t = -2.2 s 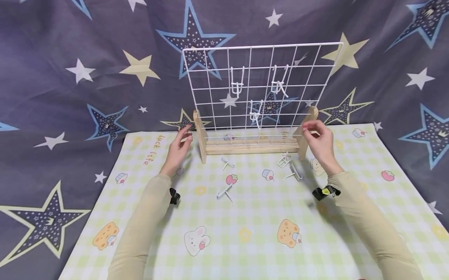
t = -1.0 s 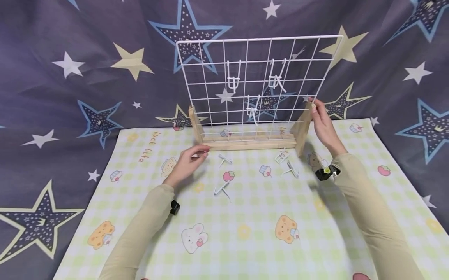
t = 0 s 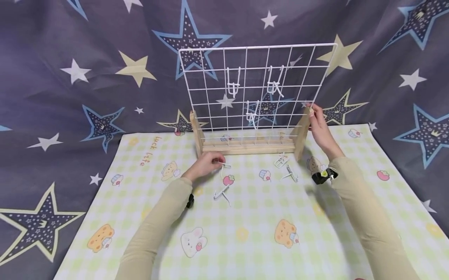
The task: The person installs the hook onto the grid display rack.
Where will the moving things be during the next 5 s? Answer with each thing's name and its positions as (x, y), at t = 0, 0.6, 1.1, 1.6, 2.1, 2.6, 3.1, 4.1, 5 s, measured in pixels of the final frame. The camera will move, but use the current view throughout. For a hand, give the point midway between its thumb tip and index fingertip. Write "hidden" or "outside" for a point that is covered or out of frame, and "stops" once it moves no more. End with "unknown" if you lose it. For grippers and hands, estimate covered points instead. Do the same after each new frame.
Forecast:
white wire hook: (224, 166) (224, 168) (223, 169) (223, 170) (225, 161) (225, 133) (222, 125) (250, 182) (249, 179)
left hand: (218, 164) (219, 166) (218, 167) (217, 167) (219, 158) (216, 130) (211, 121) (233, 150) (251, 173)

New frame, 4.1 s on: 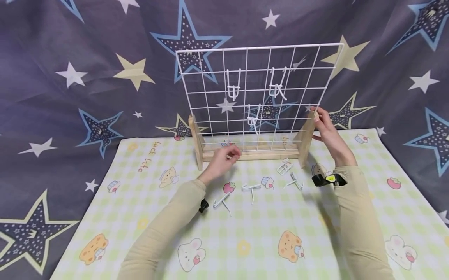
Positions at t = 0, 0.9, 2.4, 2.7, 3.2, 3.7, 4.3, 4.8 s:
white wire hook: (251, 189) (250, 186) (212, 174) (209, 175) (209, 176) (210, 182) (210, 177) (212, 164)
left hand: (234, 156) (252, 180) (202, 170) (200, 174) (201, 169) (203, 177) (204, 170) (206, 160)

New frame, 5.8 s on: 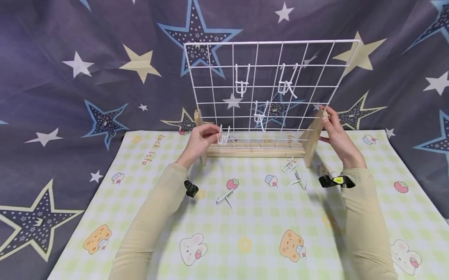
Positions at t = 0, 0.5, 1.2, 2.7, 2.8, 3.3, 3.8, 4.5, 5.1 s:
white wire hook: (224, 136) (224, 124) (226, 110) (223, 113) stops
left hand: (215, 134) (215, 122) (217, 107) (215, 123) (215, 124) (220, 142) (227, 162) (227, 185) (229, 187)

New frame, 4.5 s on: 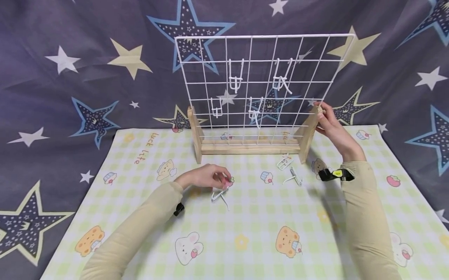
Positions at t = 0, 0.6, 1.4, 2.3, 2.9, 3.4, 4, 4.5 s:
white wire hook: (220, 194) (220, 193) (213, 183) (197, 183) (194, 177) (191, 180) (193, 171) (196, 164)
left hand: (222, 183) (224, 185) (212, 174) (191, 177) (187, 171) (188, 173) (188, 167) (191, 160)

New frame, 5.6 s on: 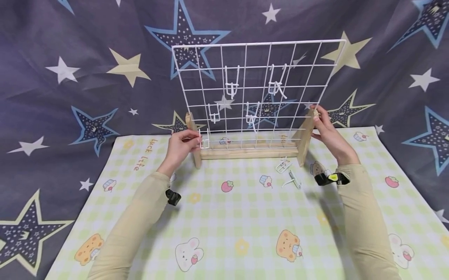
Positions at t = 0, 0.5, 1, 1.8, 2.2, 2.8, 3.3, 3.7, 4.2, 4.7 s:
left hand: (196, 138) (197, 136) (197, 134) (197, 132) (197, 133) (199, 137) (196, 139) (184, 125) (187, 114) (187, 115)

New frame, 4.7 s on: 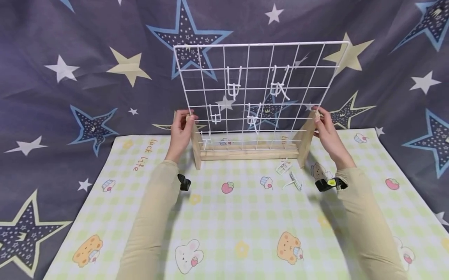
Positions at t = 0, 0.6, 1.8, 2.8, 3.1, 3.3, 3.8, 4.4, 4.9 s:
white wire hook: (283, 167) (283, 167) (282, 168) (278, 169) (281, 163) (283, 160) (285, 151) (286, 137) (290, 125)
right hand: (309, 113) (306, 143) (280, 161) (278, 162) (282, 158) (284, 155) (288, 149) (291, 137) (297, 125)

